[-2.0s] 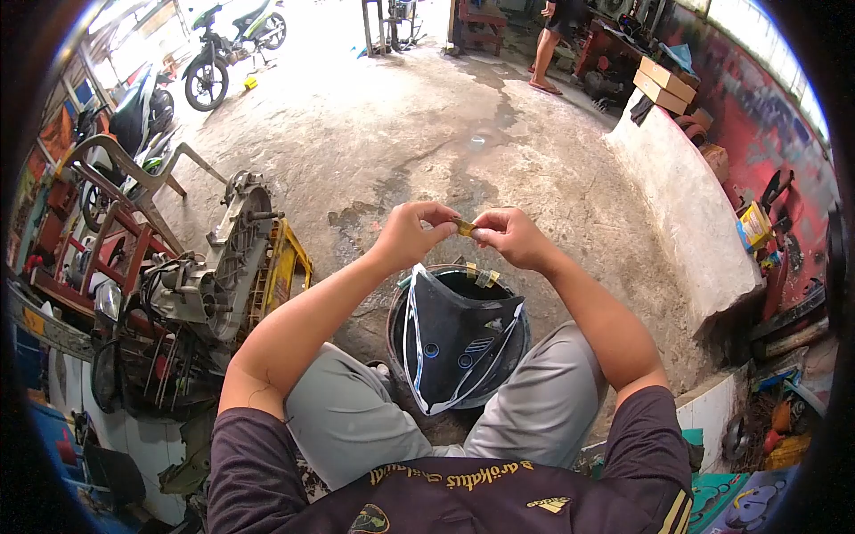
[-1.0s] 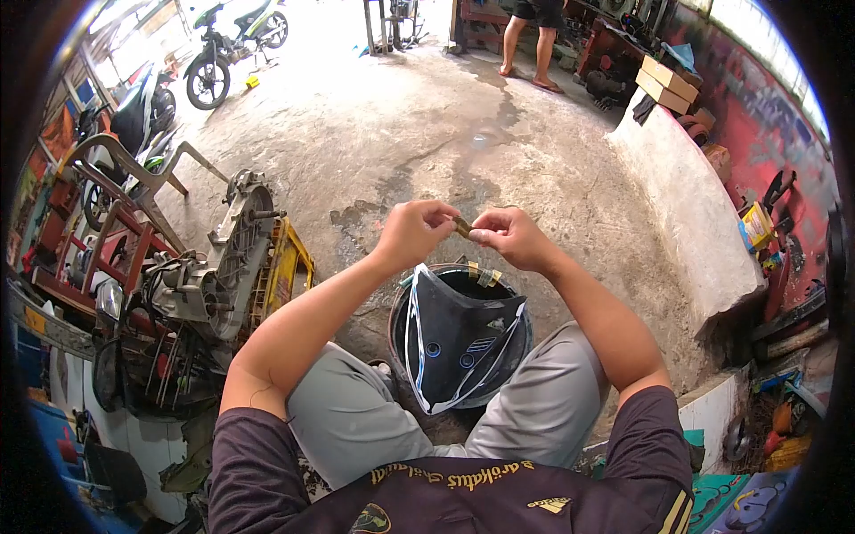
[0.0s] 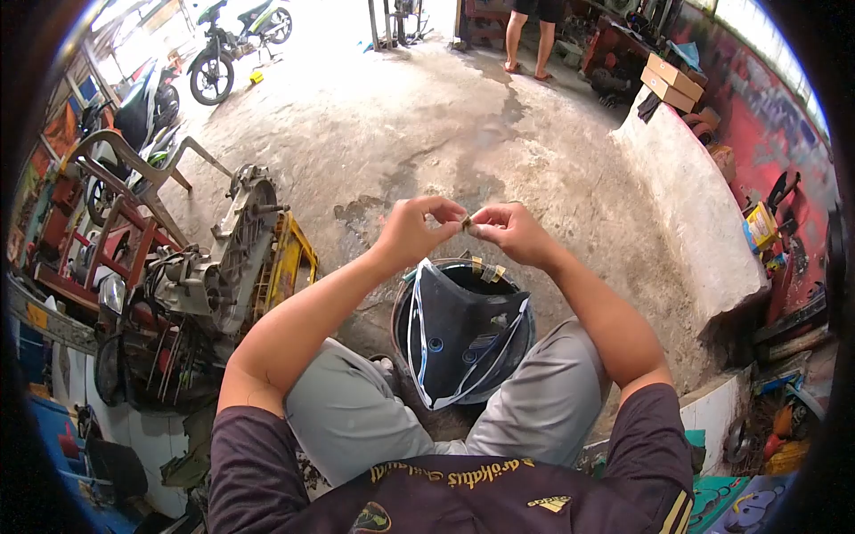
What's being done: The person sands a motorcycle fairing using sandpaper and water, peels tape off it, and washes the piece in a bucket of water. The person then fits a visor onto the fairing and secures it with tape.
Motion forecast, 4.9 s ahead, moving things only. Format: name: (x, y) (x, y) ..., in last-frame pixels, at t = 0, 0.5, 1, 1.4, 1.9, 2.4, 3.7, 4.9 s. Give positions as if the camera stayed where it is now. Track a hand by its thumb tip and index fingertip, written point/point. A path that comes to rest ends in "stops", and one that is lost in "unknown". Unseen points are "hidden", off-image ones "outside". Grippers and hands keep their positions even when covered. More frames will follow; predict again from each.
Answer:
left hand: (458, 228)/(461, 214) (456, 223)/(461, 204) (462, 226)/(464, 208) (463, 220)/(462, 209) (440, 233)/(440, 228) (446, 238)/(449, 224) (456, 246)/(456, 235) (465, 244)/(461, 236)

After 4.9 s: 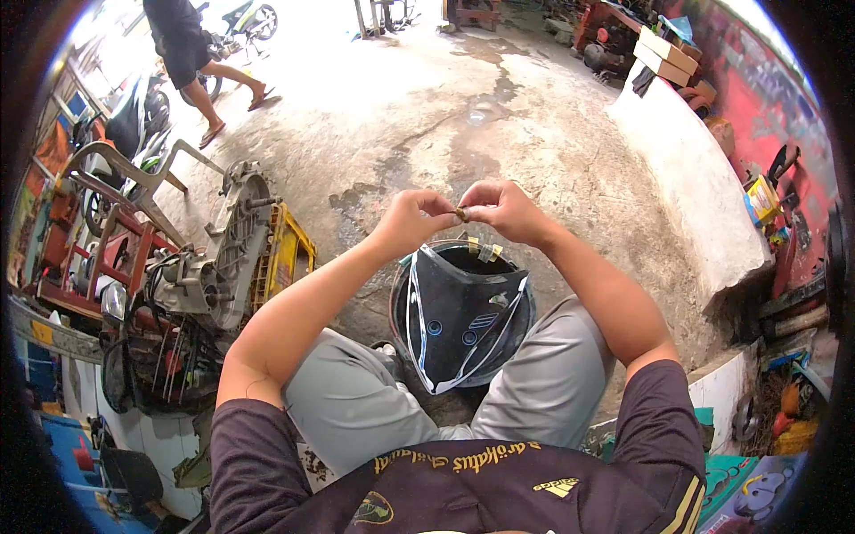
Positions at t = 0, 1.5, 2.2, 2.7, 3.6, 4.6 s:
small strip of yellowish-brown tape: (461, 214) (458, 207) (458, 207) (465, 202) (459, 204) (442, 254)
left hand: (455, 223)/(452, 215) (453, 217)/(450, 212) (457, 216)/(452, 210) (458, 209)/(458, 211) (453, 211)/(454, 211) (429, 282)/(408, 243)
right hand: (465, 216)/(462, 210) (467, 212)/(466, 208) (466, 214)/(464, 211) (471, 203)/(464, 197) (467, 210)/(462, 201) (450, 255)/(446, 252)

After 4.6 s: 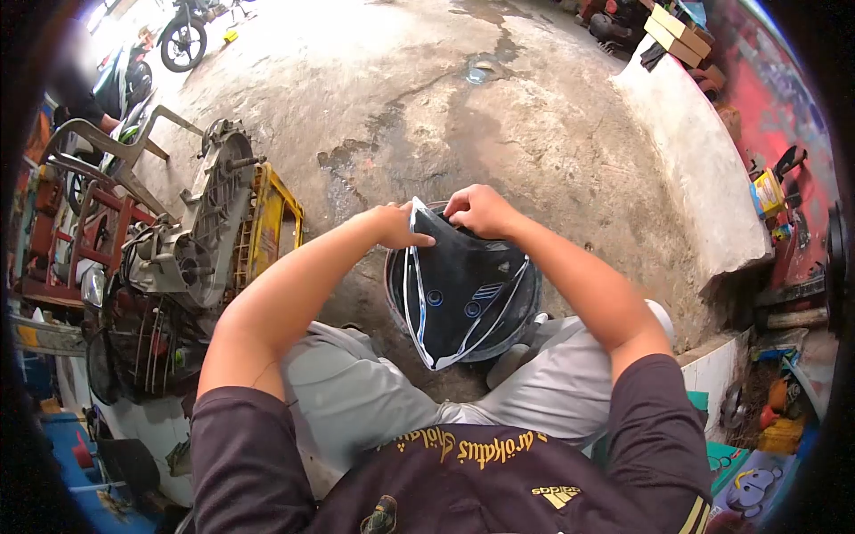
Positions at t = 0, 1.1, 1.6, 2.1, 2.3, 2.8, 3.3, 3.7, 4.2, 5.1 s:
small strip of yellowish-brown tape: (445, 216) (421, 211) (420, 208) hidden hidden hidden hidden hidden hidden hidden
left hand: (430, 248)/(405, 204) (432, 257)/(405, 211) (432, 257)/(405, 211) (430, 254)/(389, 223) (427, 252)/(387, 232) (428, 251)/(390, 240) (427, 250)/(386, 243) (426, 251)/(387, 243) (427, 251)/(386, 244) (427, 250)/(393, 243)
right hand: (454, 218)/(448, 214) (420, 215)/(427, 211) (417, 214)/(425, 209) (414, 207)/(425, 206) (418, 213)/(427, 210) (420, 210)/(429, 210) (416, 200)/(433, 204) (417, 200)/(435, 208) (422, 204)/(427, 209) (420, 204)/(428, 209)

